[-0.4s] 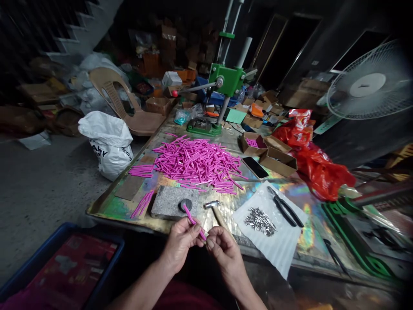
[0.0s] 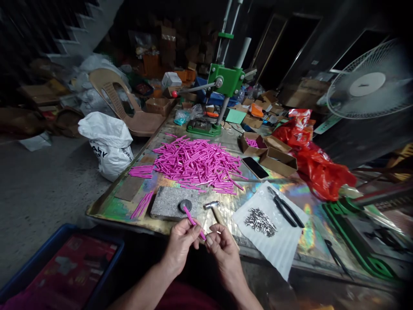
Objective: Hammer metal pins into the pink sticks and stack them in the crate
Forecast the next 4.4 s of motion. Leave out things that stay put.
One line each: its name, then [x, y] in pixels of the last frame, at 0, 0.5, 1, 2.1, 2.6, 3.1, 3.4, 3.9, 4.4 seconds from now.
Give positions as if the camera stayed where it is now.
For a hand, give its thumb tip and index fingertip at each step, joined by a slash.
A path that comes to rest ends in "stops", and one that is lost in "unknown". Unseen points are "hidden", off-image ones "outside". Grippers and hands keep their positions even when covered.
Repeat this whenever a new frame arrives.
wooden-handled hammer: [218, 217] [218, 217] [218, 217] [222, 212] [226, 194] [231, 191] [235, 189] [220, 213] [218, 219]
pink stick: [195, 223] [175, 205] [174, 197] [186, 200] [186, 202] [186, 203] [187, 203] [169, 193] hidden
left hand: [202, 225]/[200, 228] [183, 206]/[181, 208] [179, 199]/[178, 201] [184, 203]/[186, 210] [182, 203]/[186, 211] [182, 204]/[186, 212] [183, 204]/[186, 212] [166, 201]/[169, 206] [135, 209]/[138, 211]
right hand: [209, 237]/[211, 232] [218, 232]/[218, 234] [227, 234]/[227, 239] [225, 227]/[230, 227] [234, 227]/[226, 200] unknown

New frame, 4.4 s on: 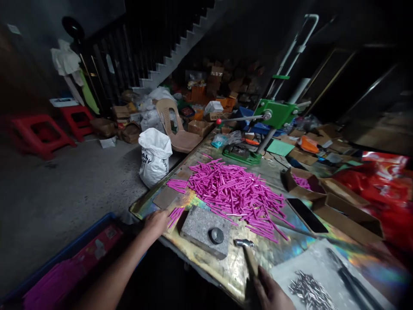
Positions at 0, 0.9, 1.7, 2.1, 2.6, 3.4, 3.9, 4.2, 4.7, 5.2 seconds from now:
pink stick: hidden hidden [252, 289] [240, 280] [238, 282] [242, 269] [236, 258] [235, 260] [237, 264] [230, 256]
small metal pin: hidden hidden hidden hidden hidden [285, 294] [251, 290] [249, 291] [250, 296] hidden
left hand: [169, 217]/[170, 220] [205, 237]/[208, 243] [245, 274]/[247, 285] [240, 287]/[243, 288] [237, 290]/[239, 295] [253, 276]/[247, 283] [246, 262]/[241, 266] [245, 264]/[240, 268] [244, 267]/[242, 272] [238, 259]/[235, 263]
right hand: [256, 276]/[255, 271] [238, 224]/[234, 222] [262, 297]/outside [321, 308]/[311, 304] [309, 298]/[301, 296] [292, 297]/[286, 297] [260, 291]/[258, 290] [256, 292]/[255, 291] [255, 291]/[255, 289] [247, 280]/[246, 272]

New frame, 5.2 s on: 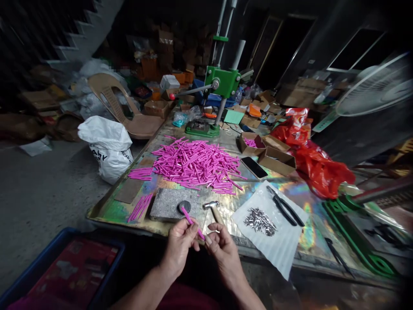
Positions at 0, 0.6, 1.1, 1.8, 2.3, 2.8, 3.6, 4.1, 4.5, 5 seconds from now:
wooden-handled hammer: [218, 217] [218, 217] [218, 217] [226, 212] [222, 194] [221, 189] [215, 215] [217, 221] [221, 218] [221, 218]
pink stick: [193, 224] [171, 200] [174, 200] [184, 203] [185, 203] [185, 203] [167, 197] hidden hidden hidden
left hand: [198, 223]/[198, 227] [176, 201]/[176, 203] [177, 203]/[179, 205] [182, 205]/[185, 213] [180, 205]/[185, 214] [181, 205]/[186, 215] [165, 203]/[169, 207] [133, 211]/[135, 213] [161, 200]/[166, 200] [175, 212]/[179, 213]
right hand: [208, 237]/[209, 230] [219, 236]/[217, 236] [229, 230]/[229, 232] [226, 226]/[232, 228] [233, 225]/[228, 195] [231, 225]/[220, 200] [224, 228]/[222, 214] [223, 230]/[223, 223] [214, 206]/[211, 205] [201, 194]/[199, 195]

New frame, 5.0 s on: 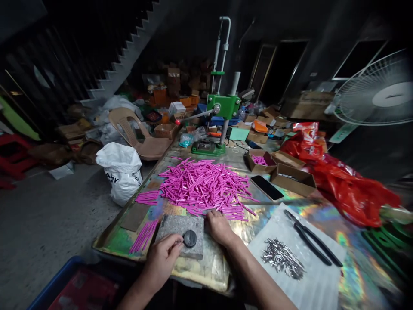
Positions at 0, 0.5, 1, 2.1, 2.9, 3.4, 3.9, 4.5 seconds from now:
pink stick: hidden [202, 243] [208, 258] [214, 258] [206, 260] [207, 261] [182, 241] [177, 231]
small metal pin: hidden hidden hidden [254, 273] [222, 286] [221, 286] hidden hidden
left hand: [180, 244]/[184, 246] [215, 251]/[211, 256] [219, 268]/[213, 264] [223, 262]/[221, 264] [216, 266]/[214, 268] [213, 265]/[213, 269] [188, 243]/[188, 246] [182, 234]/[183, 236]
right hand: [210, 220]/[207, 221] [218, 260]/[215, 266] [275, 260]/[269, 260] [257, 273]/[261, 286] [226, 286]/[232, 301] [223, 281]/[229, 295] [216, 273]/[219, 285] [236, 277]/[241, 291]

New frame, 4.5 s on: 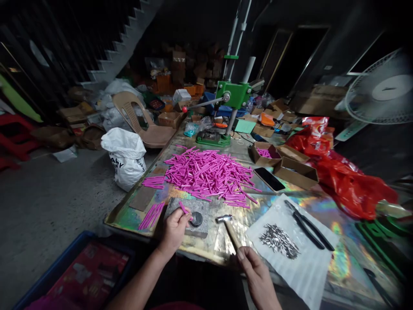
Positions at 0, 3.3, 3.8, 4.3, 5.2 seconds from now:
pink stick: hidden hidden hidden [176, 195] [217, 242]
left hand: [190, 214]/[191, 215] [171, 193]/[175, 194] [177, 193]/[178, 196] [170, 197]/[170, 203] [218, 241]/[213, 239]
right hand: [239, 251]/[241, 263] [235, 245]/[234, 238] unknown

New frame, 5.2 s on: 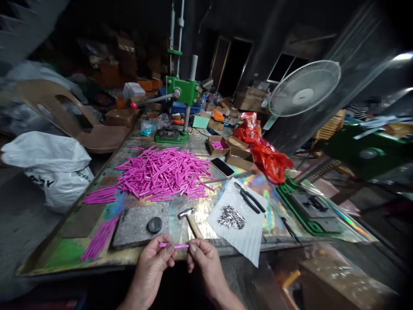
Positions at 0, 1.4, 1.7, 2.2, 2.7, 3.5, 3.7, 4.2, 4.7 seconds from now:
pink stick: [176, 245] [177, 246] [175, 245] [170, 247] [173, 250] [156, 244] [138, 229] [137, 223] [140, 222]
small metal pin: hidden hidden [197, 250] [184, 263] [186, 268] hidden hidden hidden hidden
left hand: [175, 244]/[172, 243] [183, 244]/[182, 248] [181, 242]/[180, 247] [175, 243]/[175, 247] [178, 247]/[178, 251] [161, 239]/[161, 243] [145, 228]/[143, 231] [144, 222]/[145, 225] [144, 224]/[148, 227]
right hand: [191, 243]/[188, 251] [218, 232]/[220, 239] [201, 247]/[203, 251] [187, 262]/[191, 262] [188, 264]/[193, 265] [184, 255]/[187, 250] [189, 254]/[191, 252] [195, 254]/[197, 255] [205, 244]/[207, 246]

